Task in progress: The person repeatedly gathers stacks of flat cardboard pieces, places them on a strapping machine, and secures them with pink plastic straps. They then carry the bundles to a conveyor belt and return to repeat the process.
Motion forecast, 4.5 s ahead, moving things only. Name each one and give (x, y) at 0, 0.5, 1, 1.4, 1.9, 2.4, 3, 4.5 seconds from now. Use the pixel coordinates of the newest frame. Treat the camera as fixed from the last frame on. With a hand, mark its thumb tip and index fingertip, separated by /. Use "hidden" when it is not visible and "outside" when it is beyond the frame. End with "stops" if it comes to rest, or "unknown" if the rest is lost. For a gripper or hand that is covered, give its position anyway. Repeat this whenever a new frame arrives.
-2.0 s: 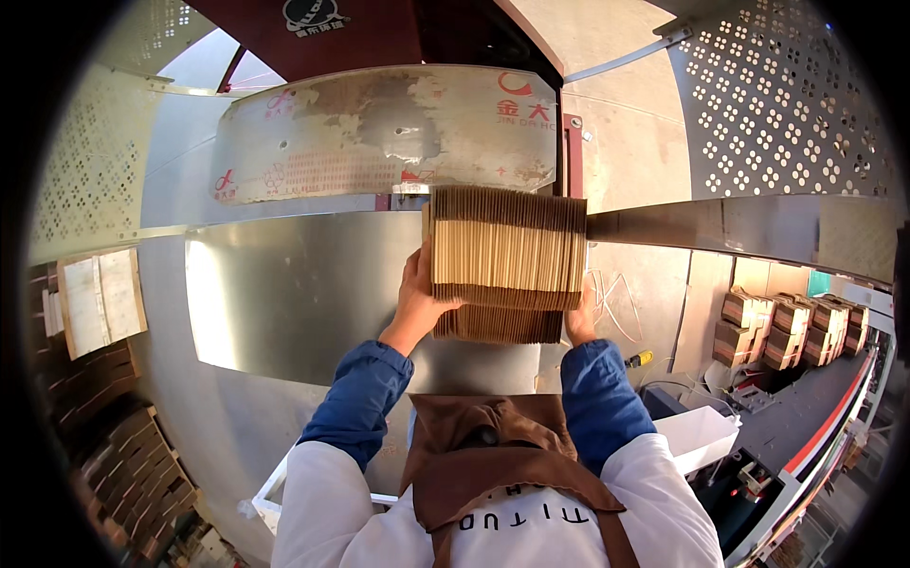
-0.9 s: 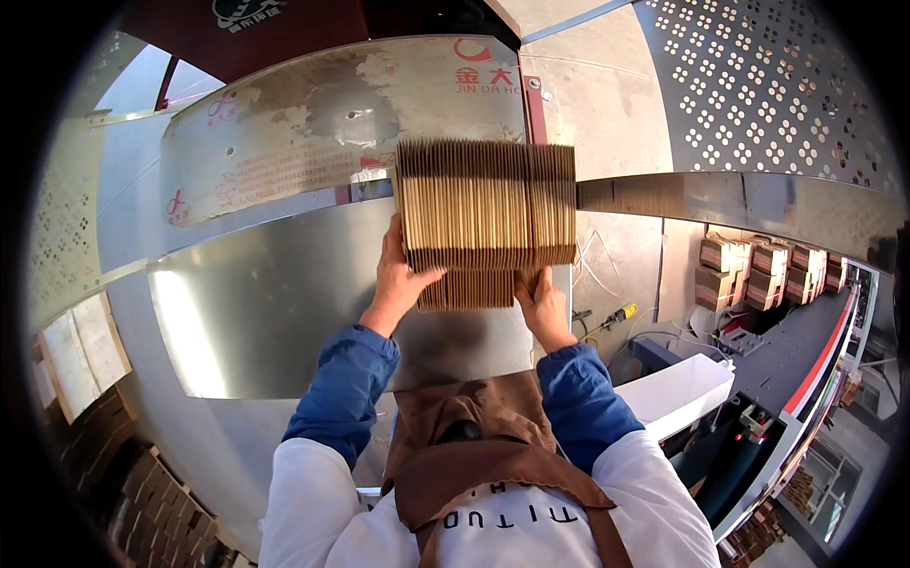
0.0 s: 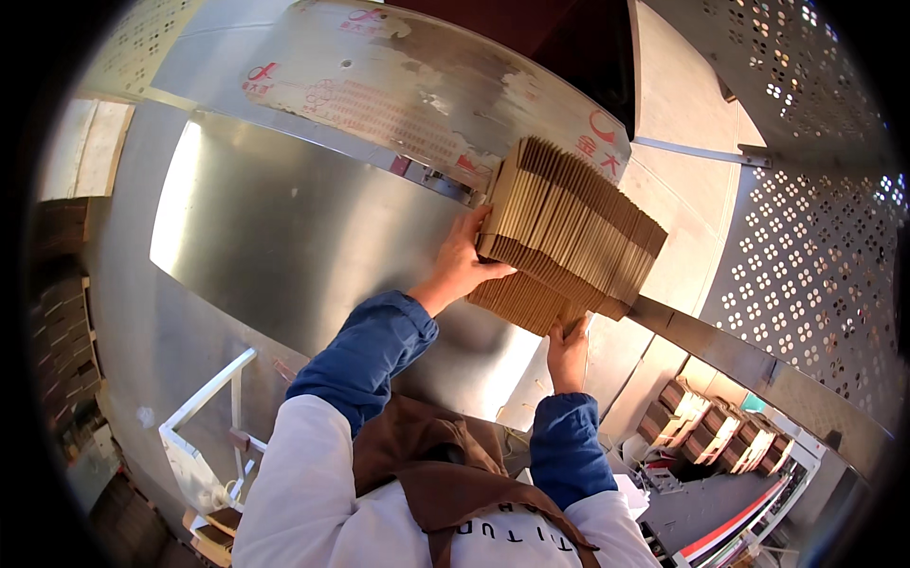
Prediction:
bundle of flat cardboard pieces: (566, 237) (568, 238) (571, 237) (571, 236) (574, 233) (570, 232) (566, 236) (241, 217)
left hand: (510, 266)/(490, 208) (504, 267)/(493, 206) (508, 262)/(499, 200) (512, 260)/(504, 197) (511, 258)/(505, 195) (508, 258)/(501, 196) (510, 256)/(494, 195) (305, 512)/(310, 509)
right hand: (556, 322)/(574, 315) (551, 322)/(571, 311) (552, 316)/(574, 306) (549, 316)/(567, 309) (548, 316)/(565, 312) (543, 316)/(573, 305) (541, 314)/(569, 302) (358, 334)/(368, 334)

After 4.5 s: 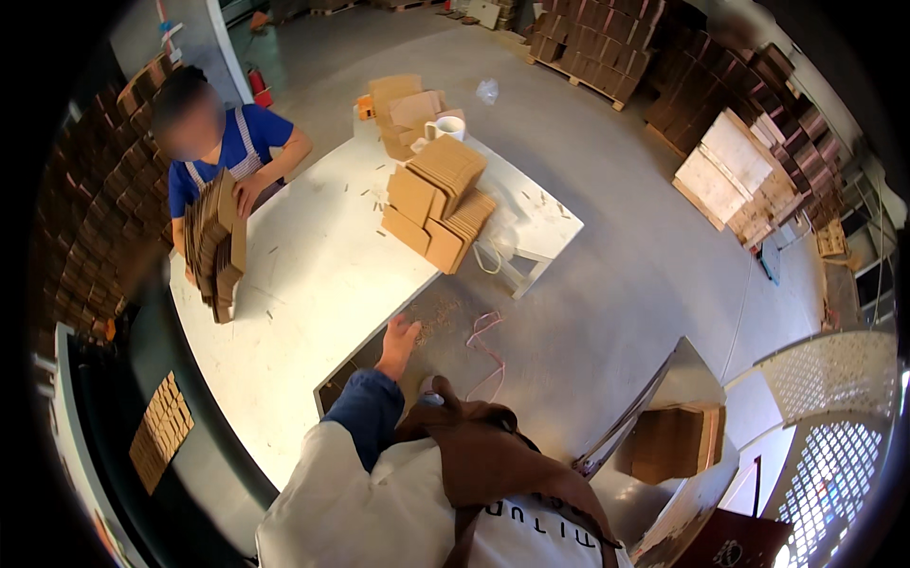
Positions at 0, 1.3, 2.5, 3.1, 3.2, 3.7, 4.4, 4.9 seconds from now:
left hand: (412, 325)/(397, 316) (431, 349)/(431, 359) (430, 377)/(429, 383) (445, 374)/(444, 380) (443, 376)/(442, 379) (439, 388)/(439, 390) (440, 334)/(439, 339) (449, 298)/(452, 305)
right hand: (555, 468)/(549, 472) (506, 156)/(502, 162) (460, 251)/(455, 274) (468, 315)/(460, 312) (473, 320)/(462, 315) (481, 324)/(465, 332) (548, 278)/(564, 296) (550, 317)/(557, 328)

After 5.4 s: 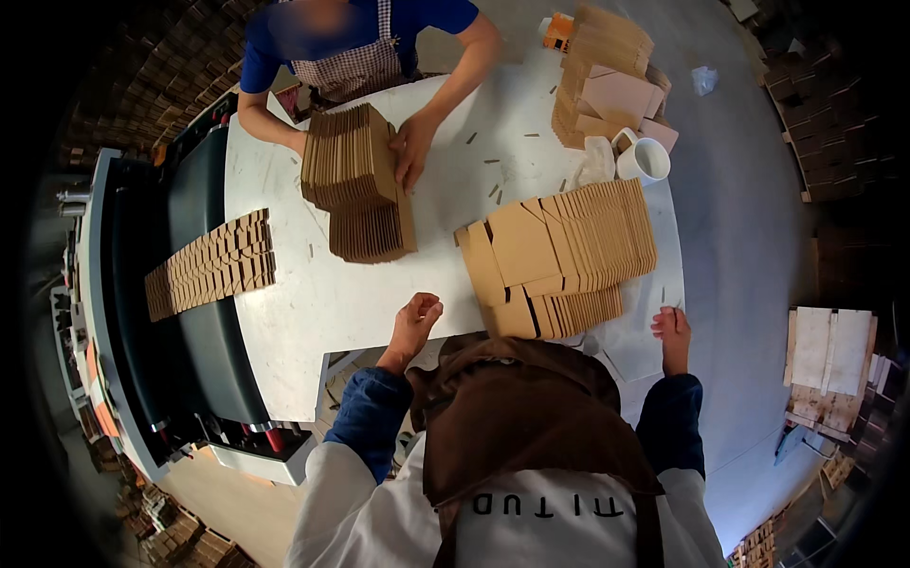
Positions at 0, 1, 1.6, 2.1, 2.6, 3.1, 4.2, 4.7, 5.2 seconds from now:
bundle of flat cardboard pieces: (557, 257) (517, 276) (494, 273) (496, 279) (487, 277) (472, 265) (539, 257) (580, 256) (578, 269)
left hand: (432, 303)/(430, 301) (405, 284)/(409, 256) (412, 156)/(444, 161) (420, 174)/(442, 183) (416, 302)/(412, 264) (400, 288)/(394, 251) (540, 293)/(524, 239) (538, 311)/(531, 264) (512, 330)/(513, 298)
right hand: (667, 310)/(659, 314) (584, 257)/(575, 254) (578, 261)/(568, 257) (583, 267)/(567, 264) (560, 260)/(552, 251) (547, 257)/(536, 252) (621, 289)/(623, 304) (461, 43)/(444, 62) (497, 102)/(477, 105)

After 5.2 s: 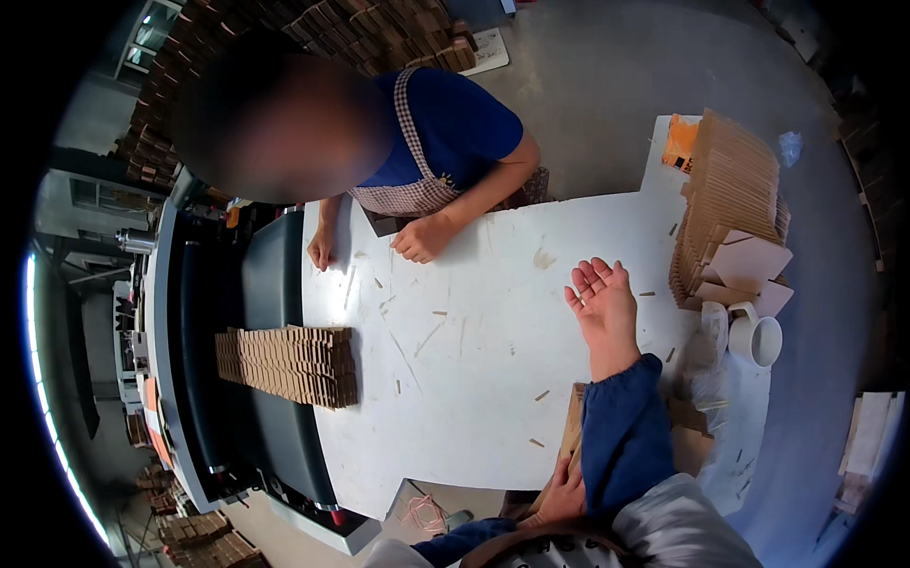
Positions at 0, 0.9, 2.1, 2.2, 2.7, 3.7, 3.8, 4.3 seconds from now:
bundle of flat cardboard pieces: (668, 437) (626, 458) (510, 435) (511, 436) (524, 434) outside outside outside
left hand: (595, 497)/(602, 469) (611, 498)/(608, 454) (445, 480)/(457, 408) (445, 481)/(456, 407) (476, 482)/(448, 412) outside outside outside
right hand: (619, 263)/(597, 262) (702, 441)/(686, 442) (574, 474)/(583, 444) (578, 468)/(590, 434) (599, 431)/(593, 409) outside outside outside

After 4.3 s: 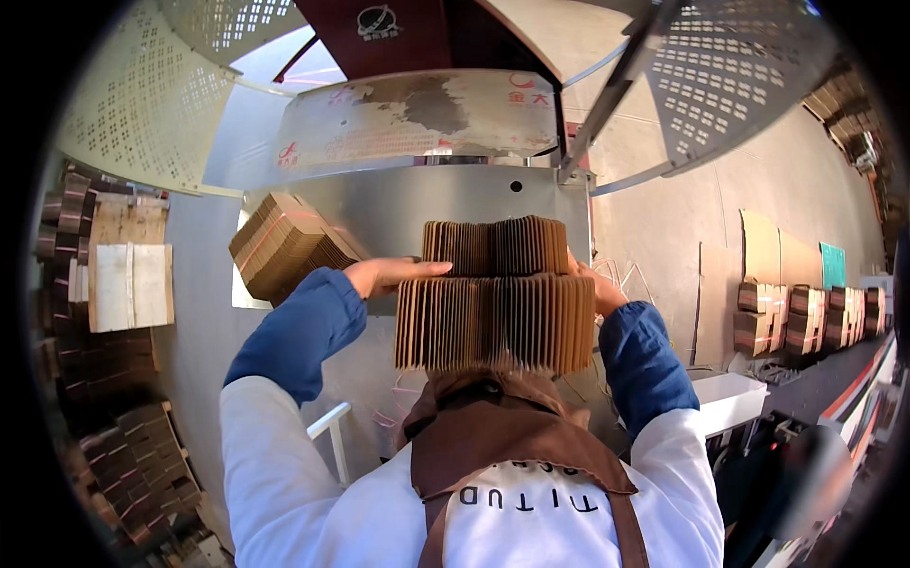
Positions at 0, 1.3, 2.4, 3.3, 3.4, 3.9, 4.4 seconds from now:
bundle of flat cardboard pieces: (495, 295) (531, 209) (531, 216) (535, 160) stops
left hand: (455, 265)/(444, 279) (502, 245)/(478, 193) (508, 251)/(478, 210) (499, 188)/(477, 155) (500, 187)/(478, 155) (501, 188)/(483, 156) (507, 187)/(486, 155)
right hand: (554, 274)/(554, 264) (594, 201)/(581, 212) (555, 266)/(578, 255) (553, 220)/(574, 200) stops

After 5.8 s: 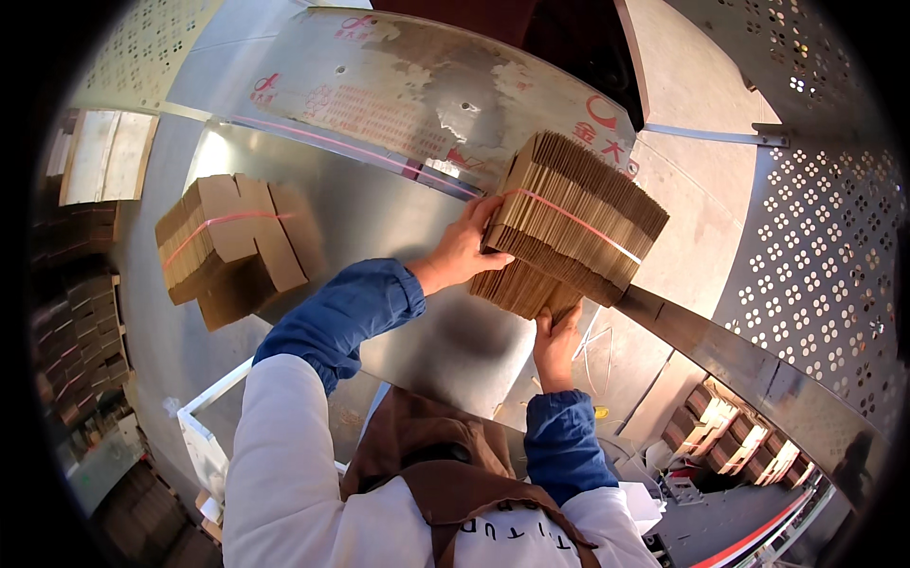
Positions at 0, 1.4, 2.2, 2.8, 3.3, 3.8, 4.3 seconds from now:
bundle of flat cardboard pieces: (229, 247) (229, 247) (229, 247) (229, 247) (229, 247) (323, 234) (325, 276)
bundle of flat cardboard pieces: (569, 227) (563, 229) (395, 298) (528, 345) (239, 355) (239, 355) (504, 341)
left hand: (509, 258)/(501, 198) (512, 253)/(506, 193) (323, 260)/(332, 251) (449, 257)/(449, 255) (169, 265)/(193, 259) (280, 259)/(313, 252) (279, 253)/(286, 229)
right hand: (544, 311)/(582, 296) (549, 308)/(585, 292) (454, 338)/(483, 279) (586, 344)/(617, 331) (284, 193)/(312, 184) (271, 226)/(293, 159) (551, 323)/(612, 317)

